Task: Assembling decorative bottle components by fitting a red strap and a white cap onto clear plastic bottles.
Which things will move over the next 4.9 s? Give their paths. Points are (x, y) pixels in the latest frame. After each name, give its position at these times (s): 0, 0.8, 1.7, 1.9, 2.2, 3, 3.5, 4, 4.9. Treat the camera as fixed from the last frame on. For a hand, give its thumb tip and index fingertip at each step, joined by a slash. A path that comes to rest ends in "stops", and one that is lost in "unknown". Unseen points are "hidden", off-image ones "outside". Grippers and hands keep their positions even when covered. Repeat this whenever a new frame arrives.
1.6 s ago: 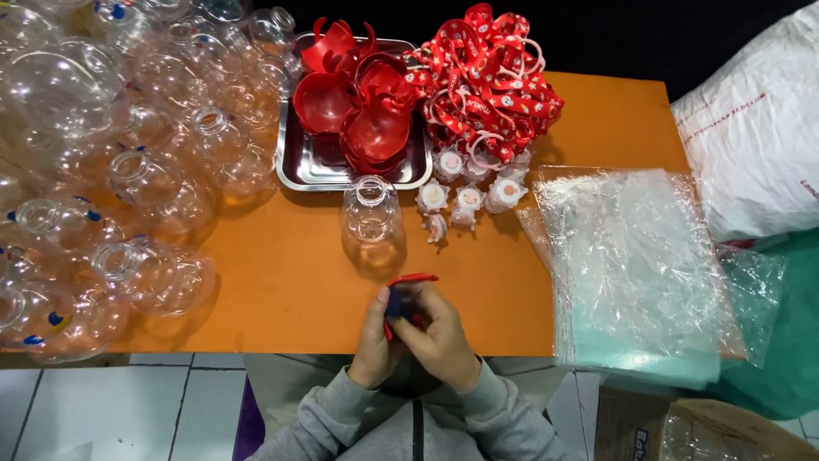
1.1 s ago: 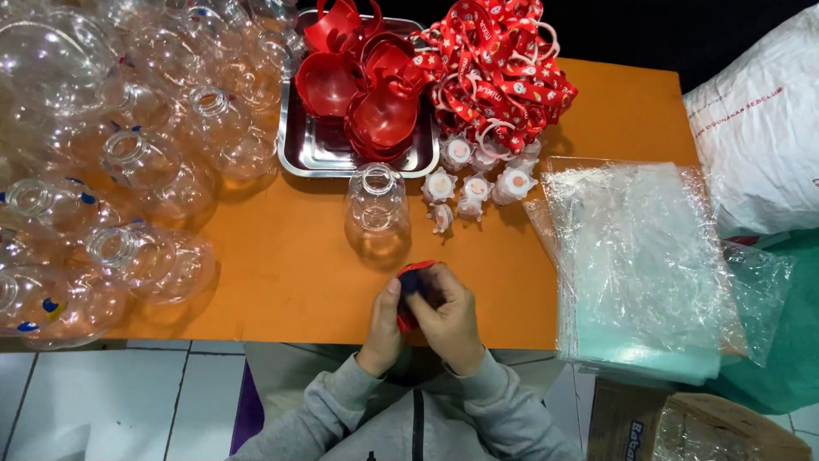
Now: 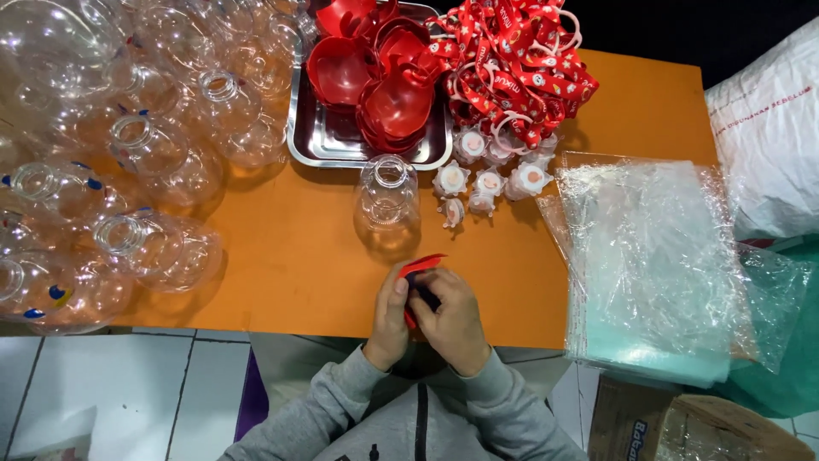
red plastic cape-shaped collar: (415, 284) (412, 292) (411, 273) (415, 270) (408, 261) (386, 274) (386, 256) (403, 278) (407, 267)
dark blue cloth: (422, 289) (437, 275) (415, 292) (419, 264) (402, 281) (436, 247) (445, 242) stops
left hand: (398, 278)/(429, 265) (399, 288)/(423, 264) (391, 277)/(423, 254) (403, 275)/(428, 248) (375, 274)/(413, 243) (420, 288)/(369, 252) (388, 254)/(376, 253) (362, 229)/(334, 163) (400, 228)/(374, 163)
right hand: (409, 288)/(409, 287) (417, 275)/(421, 267) (410, 309)/(404, 301) (415, 273)/(412, 260) (380, 308)/(389, 287) (453, 255)/(467, 224) (402, 234)/(399, 217) (426, 250)/(410, 243) (437, 235)/(435, 231)

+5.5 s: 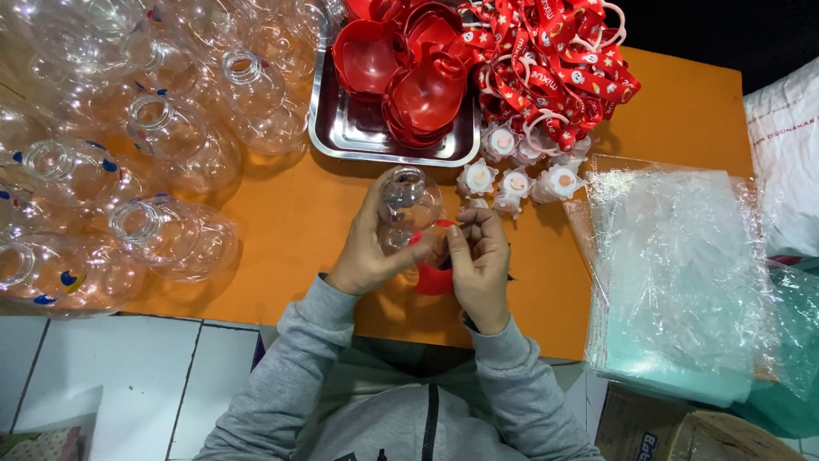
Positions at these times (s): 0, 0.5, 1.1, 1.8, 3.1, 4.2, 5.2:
red plastic cape-shaped collar: (434, 270) (431, 276) (438, 265) (428, 227) (401, 195) stops
dark blue cloth: (491, 254) (491, 254) (491, 254) (491, 254) (491, 254) (515, 262) (570, 273)
clear plastic bottle: (408, 211) (412, 224) (430, 237) (398, 219) (401, 204) stops
left hand: (434, 250)/(403, 166) (447, 279)/(404, 180) (447, 260)/(421, 195) (418, 264)/(399, 193) (425, 256)/(363, 176) (441, 292)/(444, 267) (567, 131)/(576, 88)
right hand: (454, 227)/(457, 220) (452, 225)/(455, 220) (491, 207)/(469, 197) (403, 281)/(436, 175) (420, 254)/(442, 198) (502, 249)/(509, 228) (582, 54)/(610, 35)

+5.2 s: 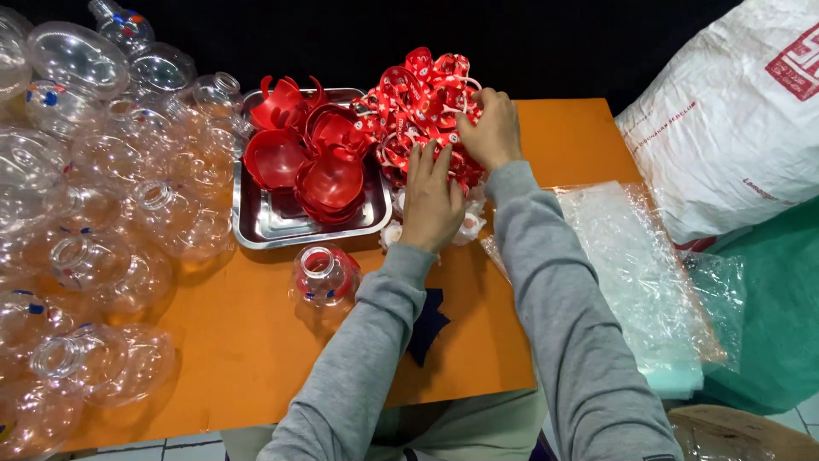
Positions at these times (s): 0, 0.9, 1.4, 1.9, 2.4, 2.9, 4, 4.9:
red lanyard with pink ring: (468, 108) (465, 40) (526, 56) (580, 168) (610, 182) (576, 262) (482, 328) (468, 326)
left hand: (454, 183)/(449, 149) (456, 188)/(451, 158) (470, 179)/(467, 154) (539, 208)/(492, 121) (483, 173)/(469, 155) (548, 320)/(575, 312) (473, 320)/(463, 340) (449, 296)/(462, 296)
right hand: (457, 119)/(474, 100) (490, 15)/(480, 21) outside (625, 127)/(616, 107) (773, 61)/(751, 24) outside/(794, 59) (529, 340)/(520, 342) (509, 315)/(504, 326)

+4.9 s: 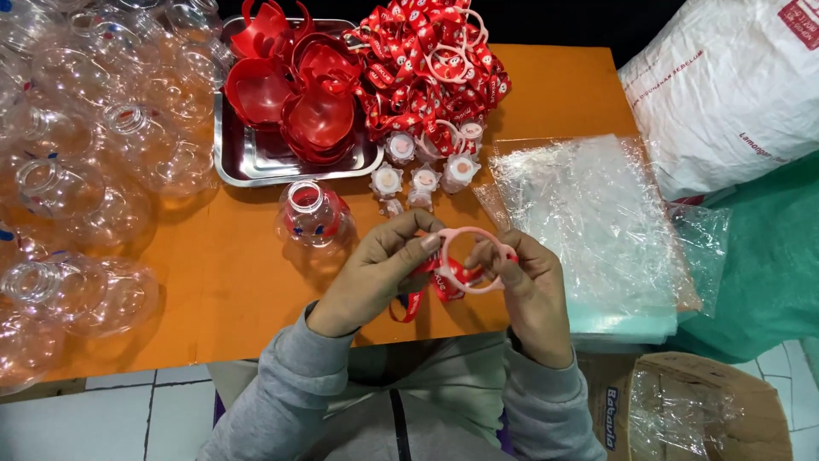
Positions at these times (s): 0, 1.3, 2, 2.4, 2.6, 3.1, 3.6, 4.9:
red lanyard with pink ring: (454, 269) (470, 282) (370, 282) (383, 278) (312, 278) (351, 261) (356, 266) (329, 275)
left hand: (436, 238)/(450, 239) (468, 301)/(474, 252) (244, 301)/(221, 307) (258, 309)/(259, 300) (138, 306)/(104, 270) (228, 261)/(217, 251) (231, 259)/(226, 248) (220, 292)/(233, 271)
right hand: (497, 257)/(491, 271) (502, 261)/(467, 250) (567, 204)/(531, 235) (588, 204)/(570, 207) (500, 255)/(501, 219) (479, 231)/(480, 220) (500, 217)/(511, 207) (448, 226)/(443, 210)

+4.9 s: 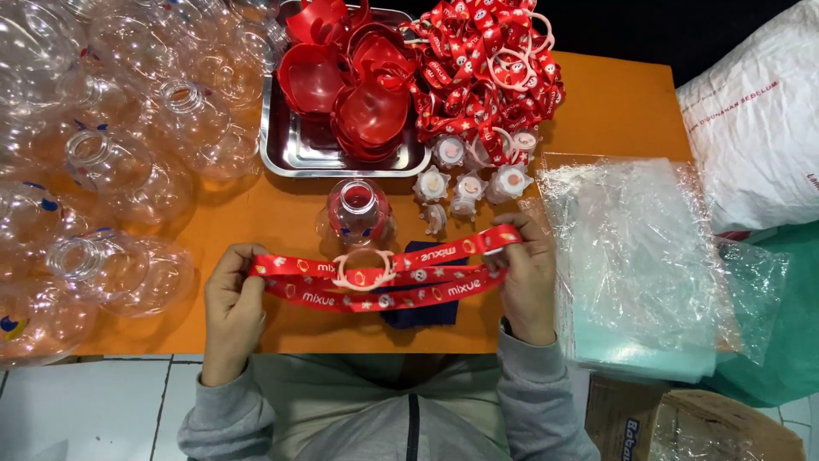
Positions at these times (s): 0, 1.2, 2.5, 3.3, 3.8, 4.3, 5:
red lanyard with pink ring: (371, 277) (364, 295) (376, 275) (378, 283) (379, 282) (376, 279) (371, 279)
left hand: (258, 281)/(273, 262) (345, 287)/(341, 276) (355, 207)/(353, 207) (338, 210)/(341, 219) (336, 210)/(334, 223) (332, 202)/(332, 220) (330, 214)/(332, 233)
right hand: (498, 240)/(495, 223) (372, 286)/(382, 284) (387, 206)/(394, 216) (392, 199)/(401, 217) (400, 213)/(407, 229) (384, 221)/(385, 236) (395, 208)/(397, 230)

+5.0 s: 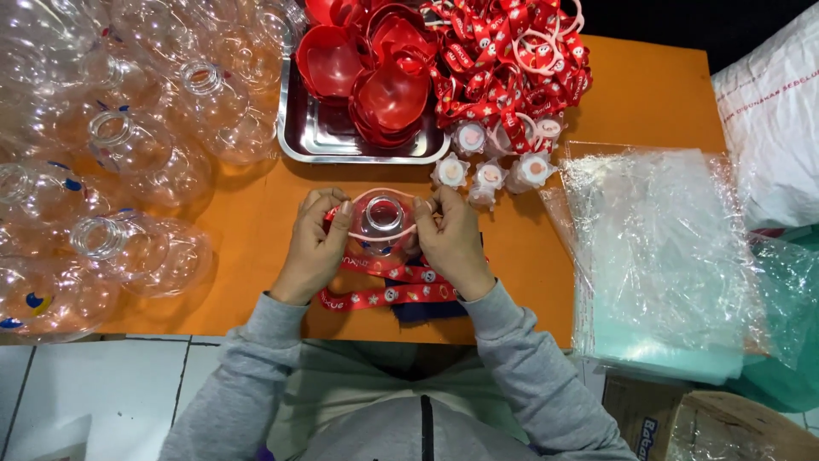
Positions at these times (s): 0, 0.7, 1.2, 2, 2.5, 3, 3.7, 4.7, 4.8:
red lanyard with pink ring: (388, 270) (386, 271) (385, 269) (373, 273) (372, 276) (371, 279) (374, 278) (393, 277) (395, 277)
left hand: (347, 204)/(349, 223) (355, 217)/(351, 233) (349, 215)/(342, 236) (345, 215)/(349, 236) (341, 217)/(354, 263) (357, 224)/(365, 260) (351, 215)/(349, 218) (410, 262)/(394, 194) (411, 263)/(394, 196)
right hand: (413, 198)/(415, 221) (409, 224)/(414, 237) (415, 215)/(413, 231) (362, 266)/(385, 201) (367, 256)/(393, 198) (370, 255)/(398, 193) (372, 261)/(400, 195) (425, 217)/(425, 226) (426, 220)/(424, 227)

